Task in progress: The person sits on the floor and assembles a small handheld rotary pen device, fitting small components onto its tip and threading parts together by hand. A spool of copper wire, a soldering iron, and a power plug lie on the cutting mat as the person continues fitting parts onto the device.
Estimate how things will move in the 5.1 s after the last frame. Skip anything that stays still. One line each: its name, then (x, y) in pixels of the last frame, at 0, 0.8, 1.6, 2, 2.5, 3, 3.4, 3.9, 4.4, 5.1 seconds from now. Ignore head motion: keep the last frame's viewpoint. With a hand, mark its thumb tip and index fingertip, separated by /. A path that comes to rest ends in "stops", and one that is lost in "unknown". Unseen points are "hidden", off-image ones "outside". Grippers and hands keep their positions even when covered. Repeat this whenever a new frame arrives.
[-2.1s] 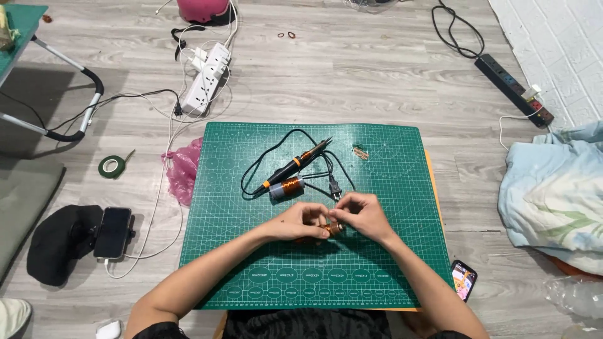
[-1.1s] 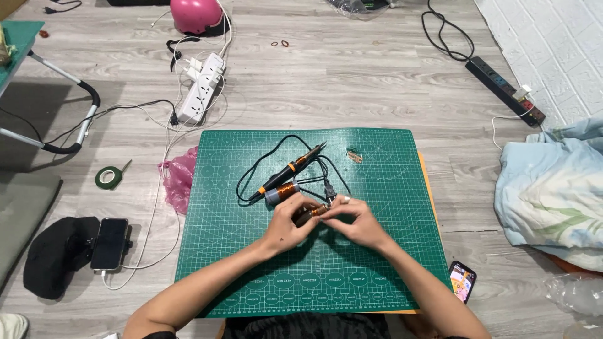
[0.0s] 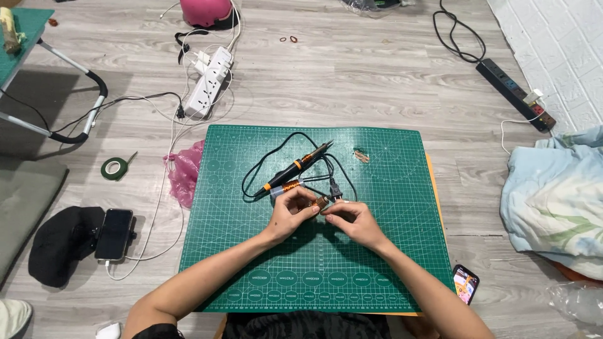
brown pen-shaped device wrapped with copper wire: (311, 206) (314, 213) (312, 212) (310, 207) (316, 215) (320, 218) (319, 218) (312, 221) (309, 221) (306, 218)
left hand: (320, 210)/(317, 201) (321, 222)/(317, 208) (323, 223)/(317, 206) (320, 215)/(315, 203) (317, 202)/(327, 199) (324, 219)/(332, 206) (319, 204)/(328, 200) (323, 210)/(327, 211) (320, 206)/(322, 210) (313, 198)/(314, 201)
right hand: (327, 219)/(322, 217) (328, 223)/(323, 226) (329, 221)/(331, 230) (338, 211)/(341, 225) (337, 209)/(333, 213) (332, 212)/(333, 209) (333, 207)/(334, 206) (327, 212)/(330, 215) (328, 217)/(332, 223) (319, 228)/(320, 213)

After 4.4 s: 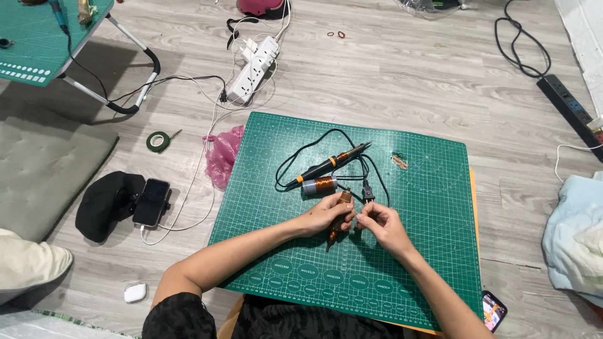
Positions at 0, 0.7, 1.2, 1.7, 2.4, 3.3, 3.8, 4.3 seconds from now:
brown pen-shaped device wrapped with copper wire: (338, 218) (334, 215) (334, 211) stops
left hand: (351, 205)/(353, 209) (345, 196)/(345, 199) (340, 189)/(340, 193) (337, 186)/(337, 192) (330, 181)/(332, 186) (333, 181)/(335, 187) (331, 180)/(335, 186) (327, 178)/(331, 185)
right hand: (358, 217)/(361, 223) (347, 226)/(350, 211) (344, 243)/(349, 217) (344, 246)/(352, 233) (349, 247)/(348, 243) (357, 226)/(359, 234) (349, 224)/(351, 226) (342, 246)/(345, 249)

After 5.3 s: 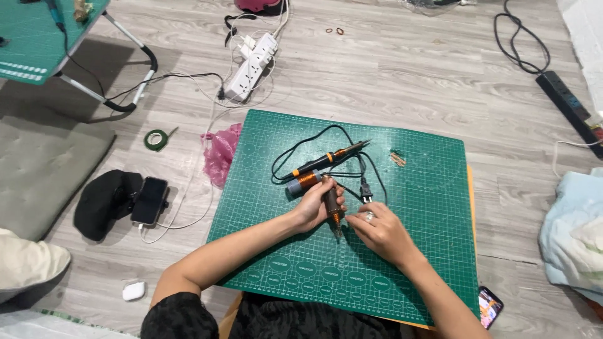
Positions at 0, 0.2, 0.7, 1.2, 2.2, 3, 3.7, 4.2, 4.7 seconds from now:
left hand: (330, 178)/(333, 183) (328, 177)/(331, 182) (329, 177)/(331, 183) (334, 181)/(337, 186) (333, 181)/(334, 185) (334, 180)/(335, 184) (344, 189)/(345, 197) (334, 183)/(335, 191) (339, 187)/(340, 193)
right hand: (353, 221)/(349, 219) (351, 220)/(349, 222) (362, 225)/(357, 225) (379, 223)/(375, 218) (343, 234)/(345, 234) (356, 233)/(354, 232) (437, 196)/(429, 202) (521, 207)/(511, 224) (470, 179)/(455, 188)

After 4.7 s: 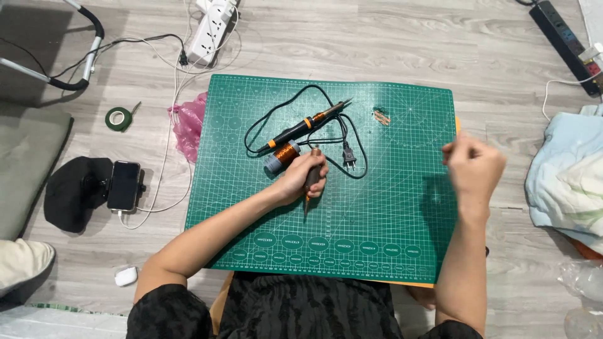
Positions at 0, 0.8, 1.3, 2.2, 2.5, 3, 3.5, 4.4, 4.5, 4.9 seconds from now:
brown pen-shaped device wrapped with copper wire: (312, 178) (325, 184) (330, 206) (336, 195) (337, 200) (338, 185) (336, 194) (336, 198) (335, 191) (335, 184)
left hand: (322, 157)/(324, 163) (339, 192)/(339, 172) (335, 218)/(351, 192) (338, 203)/(348, 187) (342, 210)/(352, 177) (341, 192)/(347, 173) (344, 198)/(349, 182) (344, 203)/(350, 186) (344, 193)/(348, 179) (338, 187)/(345, 169)
right hand: (462, 138)/(446, 149) (347, 190)/(343, 187) (353, 179)/(349, 179) (363, 186)/(355, 185) (353, 187)/(356, 189) (366, 186)/(360, 189) (354, 189)/(353, 191) (353, 184)/(357, 185) (352, 184)/(356, 185) (365, 187)/(358, 186)

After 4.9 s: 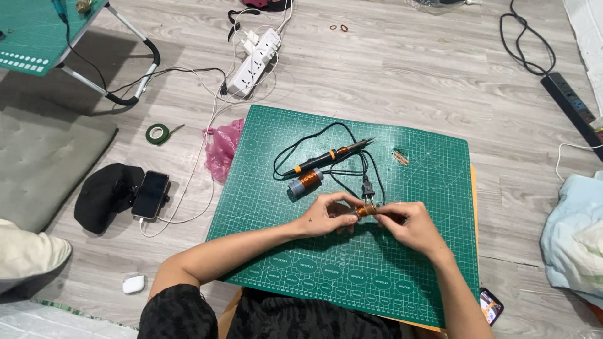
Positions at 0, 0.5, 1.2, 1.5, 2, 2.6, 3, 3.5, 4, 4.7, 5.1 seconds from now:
brown pen-shaped device wrapped with copper wire: (352, 213) (355, 233) (355, 214) (355, 235) (357, 237) (356, 250) (351, 223) (351, 209) (345, 201) (349, 215) (349, 213)
left hand: (355, 216)/(363, 200) (357, 240)/(369, 213) (354, 217)/(363, 203) (361, 240)/(372, 230) (359, 245)/(371, 232) (352, 255)/(370, 241) (353, 228)/(363, 214) (354, 212)/(362, 202) (349, 203)/(354, 191) (346, 203)/(362, 202) (355, 225)/(358, 208)
right hand: (381, 219)/(374, 217) (374, 216)/(375, 217) (383, 216)/(376, 215) (381, 212)/(377, 210) (380, 212)/(379, 205) (371, 225)/(367, 221) (374, 215)/(372, 211) (369, 219)/(368, 215) (367, 213)/(362, 207) (370, 215)/(365, 210) (364, 219)/(363, 212)

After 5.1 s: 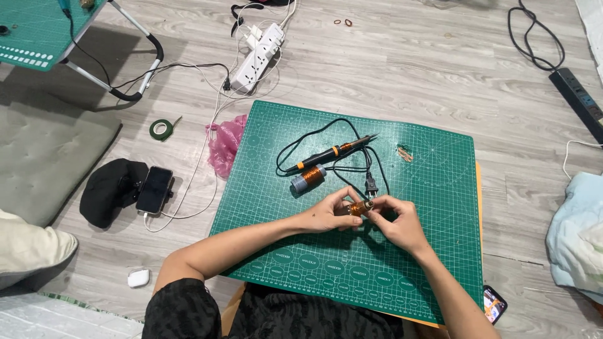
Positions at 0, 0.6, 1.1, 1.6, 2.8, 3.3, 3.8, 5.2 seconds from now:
left hand: (358, 220)/(361, 204) (354, 201)/(363, 195) (355, 205)/(362, 195) (361, 219)/(364, 196) (358, 203)/(363, 194) (361, 213)/(363, 192) (358, 210)/(361, 195) (357, 200)/(364, 203)
right hand: (366, 215)/(366, 208) (366, 212)/(365, 196) (364, 215)/(363, 206) (364, 210)/(364, 202) (367, 210)/(364, 199) (365, 209)/(364, 194) (365, 209)/(361, 190) (363, 205)/(371, 192)

